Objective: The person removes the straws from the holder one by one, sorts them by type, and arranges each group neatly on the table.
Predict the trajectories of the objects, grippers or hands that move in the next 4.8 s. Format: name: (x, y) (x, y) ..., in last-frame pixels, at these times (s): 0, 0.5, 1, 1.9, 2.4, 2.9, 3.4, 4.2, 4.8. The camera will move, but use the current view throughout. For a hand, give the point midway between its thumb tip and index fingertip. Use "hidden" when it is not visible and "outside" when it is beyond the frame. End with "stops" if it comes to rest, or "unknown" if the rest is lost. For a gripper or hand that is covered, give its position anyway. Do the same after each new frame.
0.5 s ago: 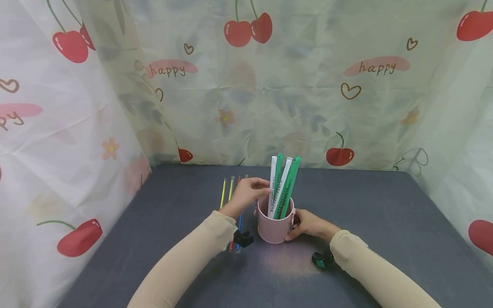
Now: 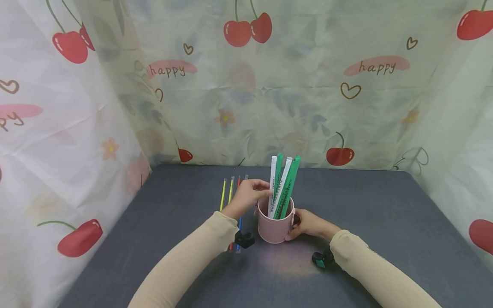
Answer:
white paper-wrapped straw: (272, 187) (272, 187) (272, 186) (265, 180) (260, 175) (256, 171) (254, 170) (246, 175) (235, 181)
left hand: (271, 188) (271, 190) (271, 189) (266, 177) (260, 169) (255, 163) (251, 161) (245, 162) (235, 168)

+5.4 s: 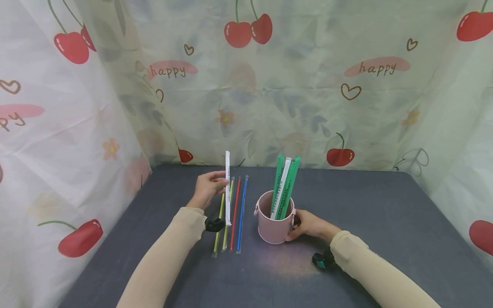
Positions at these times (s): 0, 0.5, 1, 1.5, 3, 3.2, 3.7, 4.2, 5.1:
white paper-wrapped straw: (228, 188) (221, 194) (218, 201) (216, 204) (215, 210) stops
left hand: (228, 176) (223, 182) (220, 187) (218, 192) (218, 201) stops

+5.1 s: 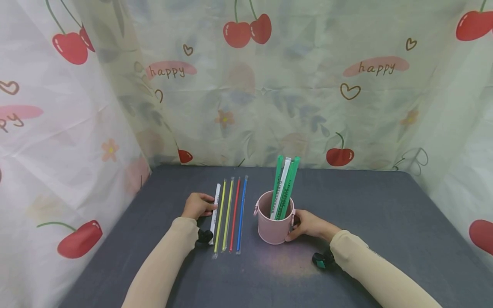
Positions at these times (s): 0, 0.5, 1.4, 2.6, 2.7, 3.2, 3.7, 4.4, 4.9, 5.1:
left hand: (217, 202) (217, 202) (217, 197) (256, 175) (259, 175) (272, 181) (275, 185) (278, 186) (281, 189) (281, 190)

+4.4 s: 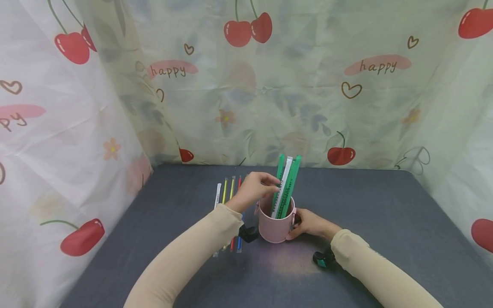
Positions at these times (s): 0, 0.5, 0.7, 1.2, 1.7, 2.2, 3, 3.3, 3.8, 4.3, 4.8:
white paper-wrapped straw: (282, 187) (284, 188) (285, 188) (286, 189) (282, 188) (276, 185) (274, 182) (273, 181) (271, 179) (268, 176) (263, 171)
left hand: (279, 185) (282, 188) (282, 189) (283, 192) (281, 190) (276, 185) (274, 182) (273, 179) (271, 174) (268, 169) (262, 160)

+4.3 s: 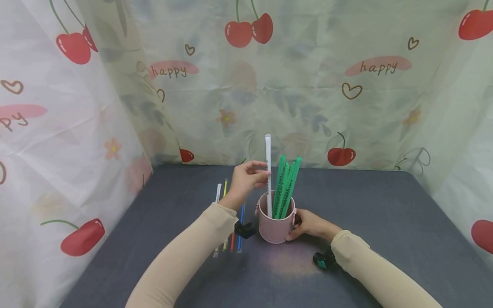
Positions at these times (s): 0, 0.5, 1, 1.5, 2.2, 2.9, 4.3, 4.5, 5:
white paper-wrapped straw: (269, 176) (263, 171) (254, 167) (237, 172) (223, 191) (210, 205) (209, 212) stops
left hand: (269, 169) (262, 160) (252, 153) (238, 159) (224, 176) (214, 190) (212, 199) stops

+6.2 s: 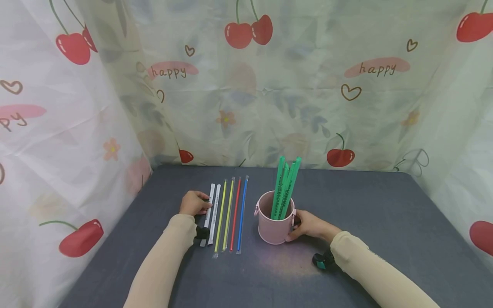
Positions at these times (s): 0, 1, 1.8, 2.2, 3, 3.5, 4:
left hand: (212, 200) (211, 199) (220, 187) (238, 182) (266, 179) (273, 182) (276, 185)

